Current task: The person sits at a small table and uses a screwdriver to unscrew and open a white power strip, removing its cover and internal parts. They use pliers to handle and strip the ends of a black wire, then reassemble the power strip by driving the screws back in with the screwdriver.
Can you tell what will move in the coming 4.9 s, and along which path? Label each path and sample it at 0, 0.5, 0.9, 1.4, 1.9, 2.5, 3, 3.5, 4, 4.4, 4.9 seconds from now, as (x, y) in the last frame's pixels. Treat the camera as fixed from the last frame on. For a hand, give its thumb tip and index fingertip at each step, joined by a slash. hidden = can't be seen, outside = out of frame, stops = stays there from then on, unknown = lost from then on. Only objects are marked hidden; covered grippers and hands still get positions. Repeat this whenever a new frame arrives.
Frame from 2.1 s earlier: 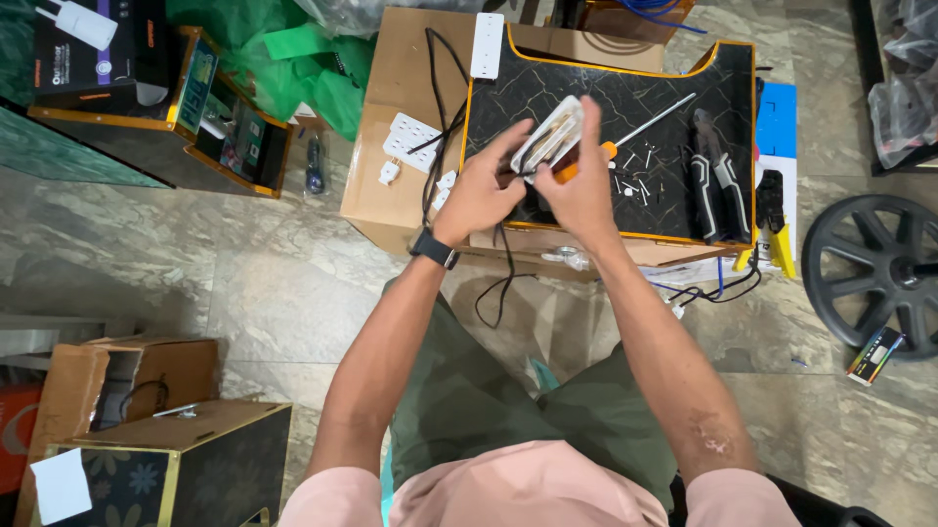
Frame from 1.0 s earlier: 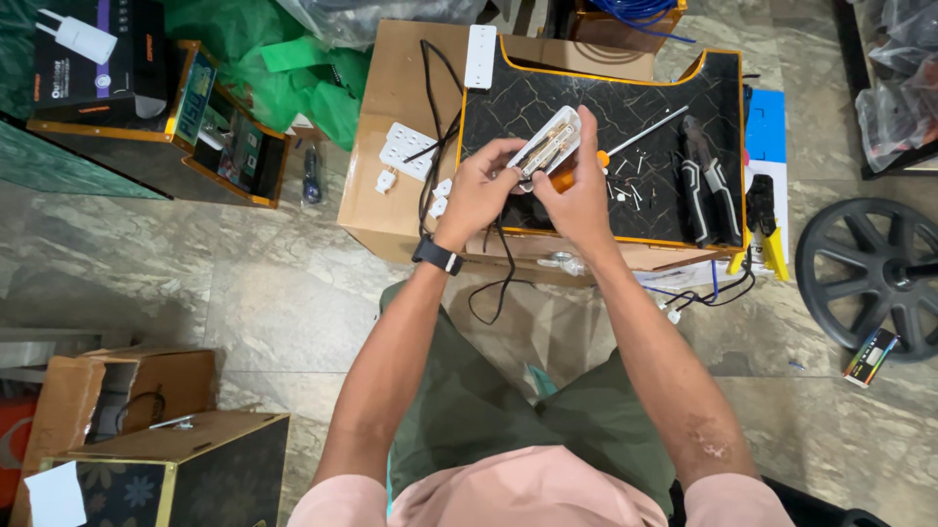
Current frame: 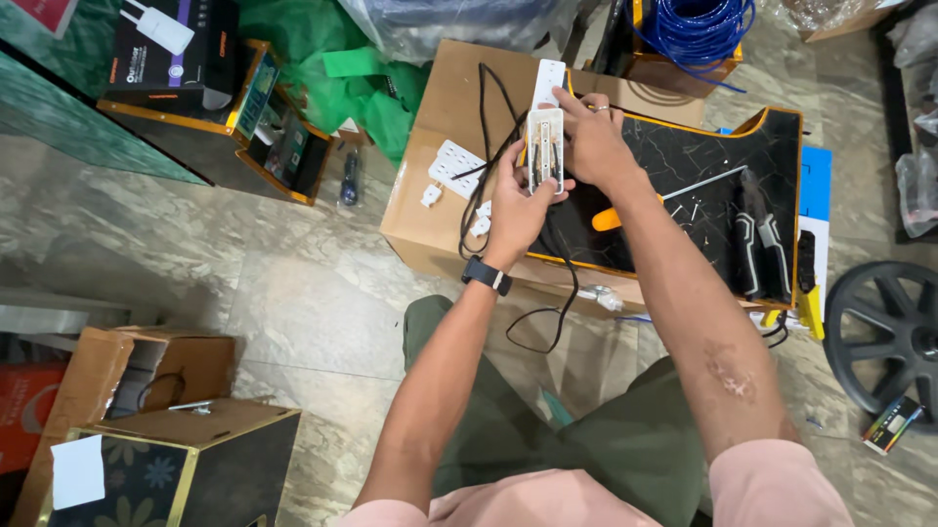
white power strip body with black cord: (545, 152) (552, 151) (548, 146) (559, 153) (569, 163) (576, 172) (577, 162) (576, 169) (577, 173) (584, 174) (589, 177)
white power strip back cover: (550, 85) (592, 110) (581, 140) (569, 156) (573, 161) (581, 172) (580, 162) (585, 169) (589, 177) (597, 177) (601, 180)
left hand: (552, 181)/(529, 143) (557, 172)/(545, 151) (530, 155)/(545, 134) (538, 160)/(557, 141) (563, 182)/(567, 148) (565, 192)/(574, 153) (565, 192)/(566, 148) (572, 197)/(561, 151) (574, 198)/(564, 160) (577, 199)/(576, 150) (587, 196)/(590, 173)
right hand: (556, 144)/(542, 106) (586, 133)/(600, 102) (568, 161)/(598, 90) (570, 158)/(581, 114) (589, 139)/(588, 116) (611, 134)/(594, 141) (602, 126)/(589, 140) (661, 159)/(662, 152) (702, 216)/(698, 208) (687, 224)/(682, 222) (641, 175)/(638, 170)

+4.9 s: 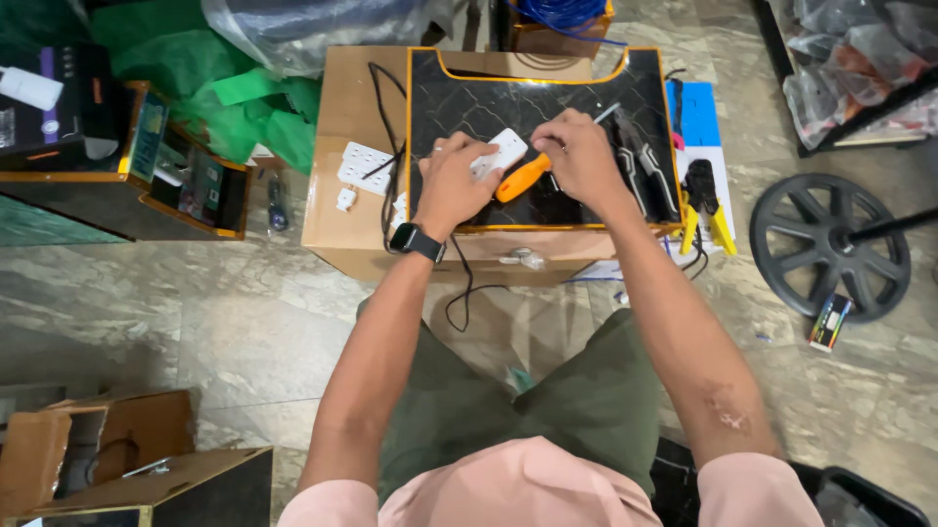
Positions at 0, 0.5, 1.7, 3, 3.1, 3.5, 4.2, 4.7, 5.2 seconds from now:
left hand: (497, 175)/(495, 152) (507, 180)/(497, 144) (503, 183)/(489, 146) (513, 189)/(488, 133) (512, 191)/(491, 137) (508, 191)/(489, 137) (505, 192)/(515, 148) (500, 187)/(501, 135) (506, 188)/(499, 132)
right hand: (541, 144)/(537, 141) (524, 149)/(526, 140) (584, 169)/(582, 171) (499, 158)/(502, 151) (518, 133)/(520, 129) (531, 148)/(534, 148) (549, 134)/(547, 132) (529, 149)/(533, 142) (523, 151)/(523, 151)

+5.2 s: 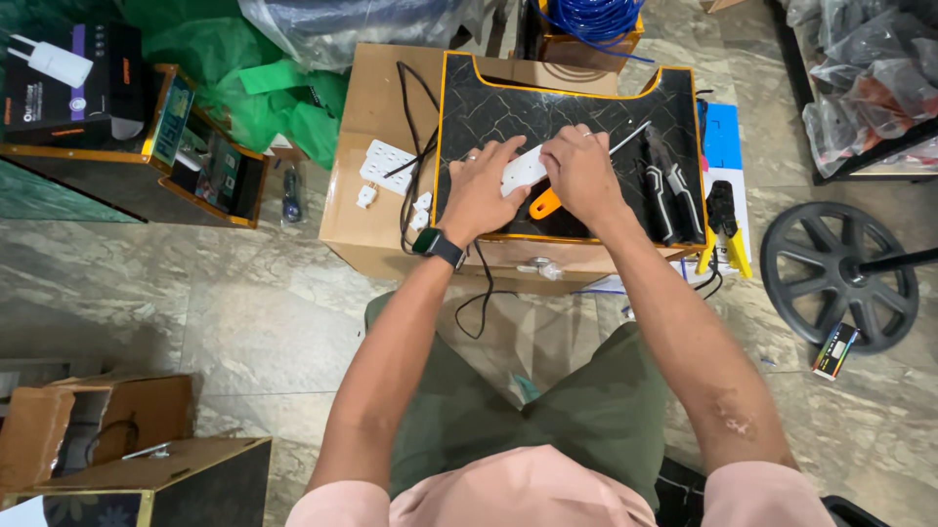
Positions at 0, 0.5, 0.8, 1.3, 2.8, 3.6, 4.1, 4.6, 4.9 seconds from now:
white power strip body with black cord: (525, 170) (531, 171) (528, 169) (537, 165) (538, 173) stops
white power strip back cover: (525, 168) (532, 169) (530, 167) (540, 164) (541, 171) stops
orange-handled screwdriver: (554, 196) (554, 196) (565, 188) (600, 145) (613, 72) (596, 67) stops
left hand: (526, 195)/(524, 139) (523, 194)/(540, 156) (520, 194)/(541, 163) (540, 173)/(540, 161) (542, 181)/(539, 162) (542, 183)/(542, 159) (544, 187)/(544, 164) stops
right hand: (546, 159)/(546, 159) (584, 160)/(564, 146) (573, 213)/(555, 182) (604, 162)/(598, 132) (589, 96)/(669, 14) (614, 26)/(622, 7) (608, 19)/(620, 10) unknown

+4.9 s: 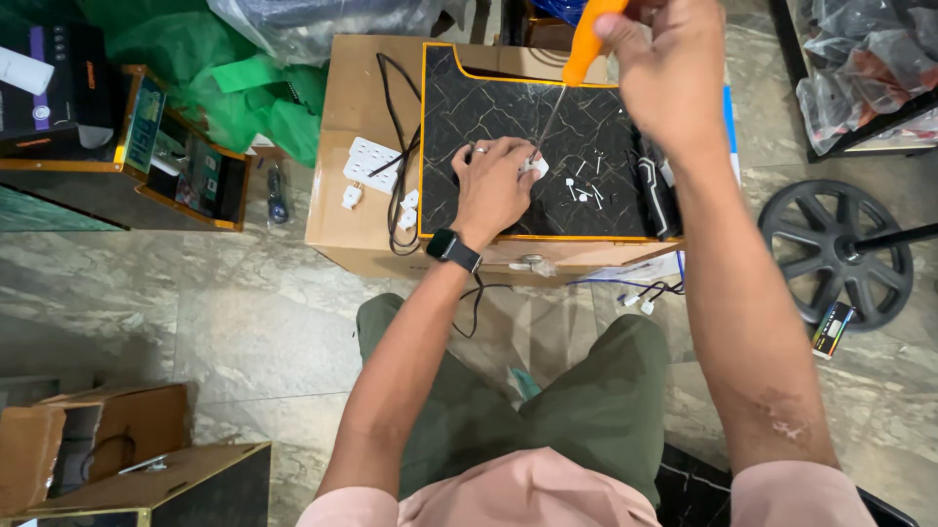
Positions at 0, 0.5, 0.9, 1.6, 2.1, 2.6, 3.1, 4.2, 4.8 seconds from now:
right hand: (591, 19)/outside (574, 16)/outside (580, 30)/(620, 1) (592, 31)/outside (592, 21)/outside (585, 16)/outside (591, 13)/outside (585, 32)/(614, 11) (580, 39)/(616, 8)

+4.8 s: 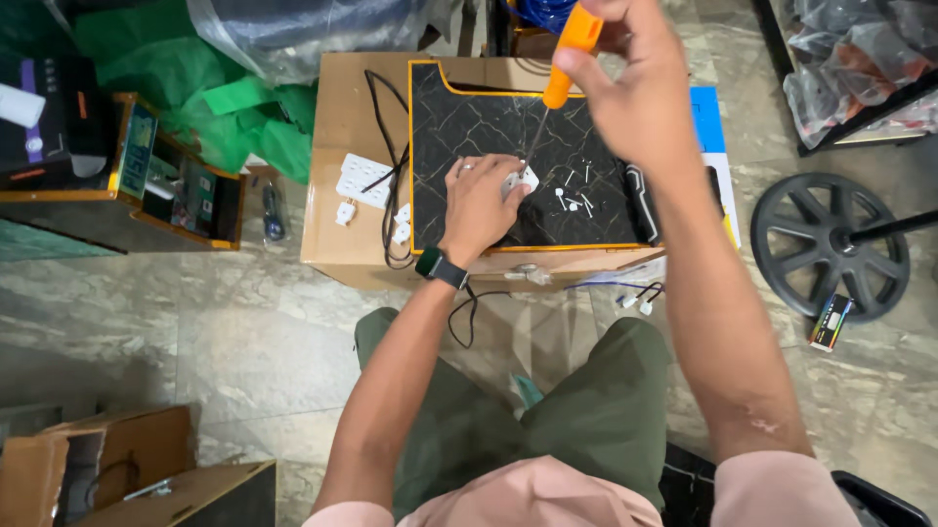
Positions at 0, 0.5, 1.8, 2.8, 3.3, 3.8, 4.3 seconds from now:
orange-handled screwdriver: (558, 89) (563, 95) (524, 91) (528, 92) (508, 98) (498, 103) (501, 103)
left hand: (524, 190)/(522, 168) (522, 190)/(515, 154) (501, 207)/(484, 180) (499, 208)/(482, 182) (499, 208)/(484, 189) (501, 208)/(483, 188) (483, 194)/(480, 187)
right hand: (560, 53)/(593, 22) (582, 72)/(601, 34) (516, 109)/(559, 24) (521, 111)/(565, 25) (502, 115)/(528, 31) (490, 120)/(513, 33) (492, 119)/(520, 35)

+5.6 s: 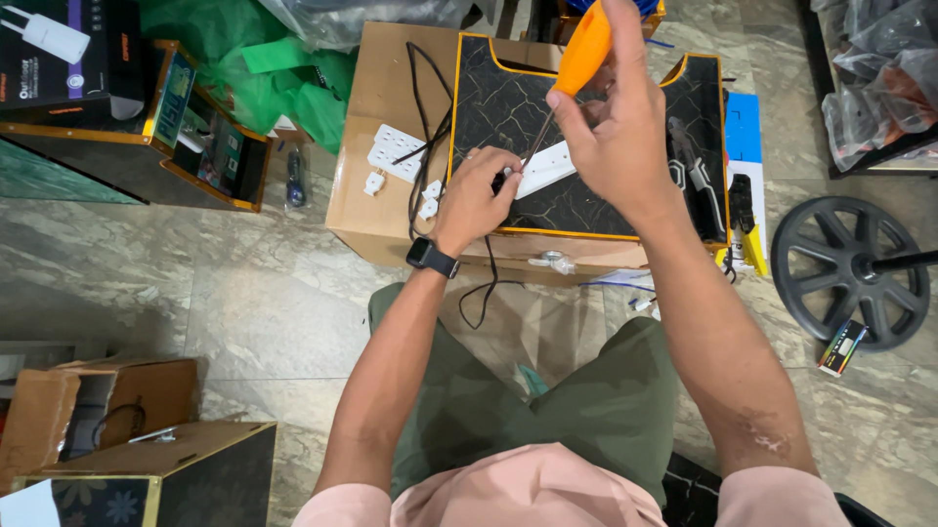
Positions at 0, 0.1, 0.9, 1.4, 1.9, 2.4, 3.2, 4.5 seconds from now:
orange-handled screwdriver: (572, 76) (571, 78) (551, 71) (572, 72) (577, 82) (567, 93) (564, 95) (579, 91)
left hand: (516, 176)/(516, 169) (516, 176)/(515, 169) (507, 174)/(510, 164) (513, 179)/(514, 168) (525, 202)/(525, 171) (524, 199)/(524, 177) (518, 180)/(527, 162) (515, 182)/(526, 165)
right hand: (557, 96)/(615, 10) (558, 96)/(618, 9) (538, 86)/outside (557, 85)/outside (565, 96)/(629, 10) (566, 84)/(599, 24) (587, 50)/(598, 27) (588, 50)/(617, 27)

